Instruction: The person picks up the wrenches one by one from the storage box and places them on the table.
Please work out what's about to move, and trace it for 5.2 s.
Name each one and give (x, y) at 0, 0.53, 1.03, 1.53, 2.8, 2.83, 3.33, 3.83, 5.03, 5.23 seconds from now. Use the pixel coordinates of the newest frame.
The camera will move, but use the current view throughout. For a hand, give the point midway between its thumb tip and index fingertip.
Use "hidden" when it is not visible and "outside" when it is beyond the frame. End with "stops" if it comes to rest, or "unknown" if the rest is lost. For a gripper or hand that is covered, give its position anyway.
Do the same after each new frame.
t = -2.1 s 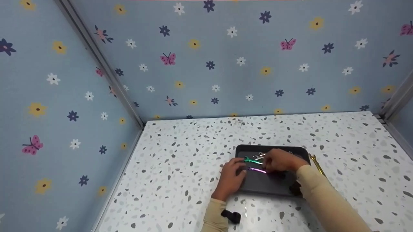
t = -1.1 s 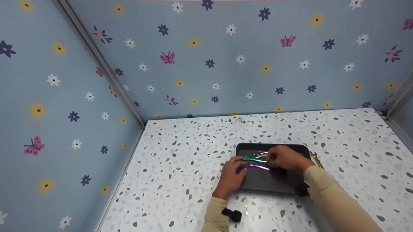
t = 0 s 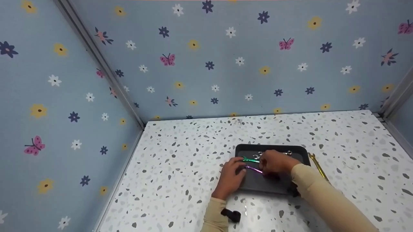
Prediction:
purple wrench: (263, 172) (261, 172) (261, 171) (263, 170) (266, 166) (266, 166) (274, 165) (278, 164) (294, 159) (299, 159)
right hand: (258, 168) (260, 168) (259, 168) (258, 166) (262, 164) (262, 164) (270, 163) (274, 162) (289, 156) (293, 156)

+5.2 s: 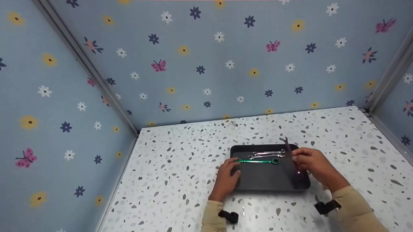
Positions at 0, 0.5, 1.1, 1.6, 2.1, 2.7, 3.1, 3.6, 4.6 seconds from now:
purple wrench: (292, 157) (300, 157) (314, 161) (321, 162) (326, 165) (325, 167) (326, 168) stops
right hand: (286, 154) (294, 153) (308, 155) (313, 155) (317, 159) (320, 160) stops

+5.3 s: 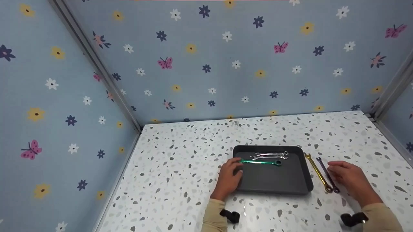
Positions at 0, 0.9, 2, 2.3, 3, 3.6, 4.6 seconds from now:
right hand: (321, 161) (299, 148) (279, 151) (276, 152) (265, 149) (261, 151) (257, 154)

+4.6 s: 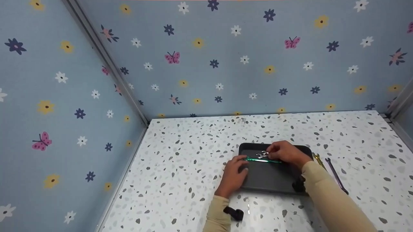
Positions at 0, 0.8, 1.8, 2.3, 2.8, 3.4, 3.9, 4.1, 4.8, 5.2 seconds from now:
right hand: (263, 152) (265, 158) stops

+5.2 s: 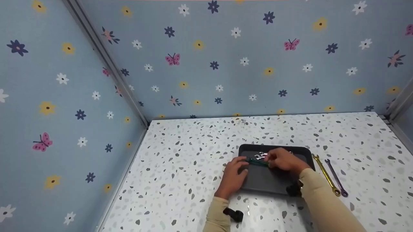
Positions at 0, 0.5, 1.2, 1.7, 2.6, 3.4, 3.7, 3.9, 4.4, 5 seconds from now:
green wrench: (267, 165) (268, 165) (273, 163) (274, 164) (278, 164) (281, 162) (283, 163) (284, 162) (287, 164) (293, 164)
right hand: (263, 161) (265, 161) (269, 160) (269, 161) (271, 159) (274, 157) (276, 157) (277, 157) (280, 157) (286, 157)

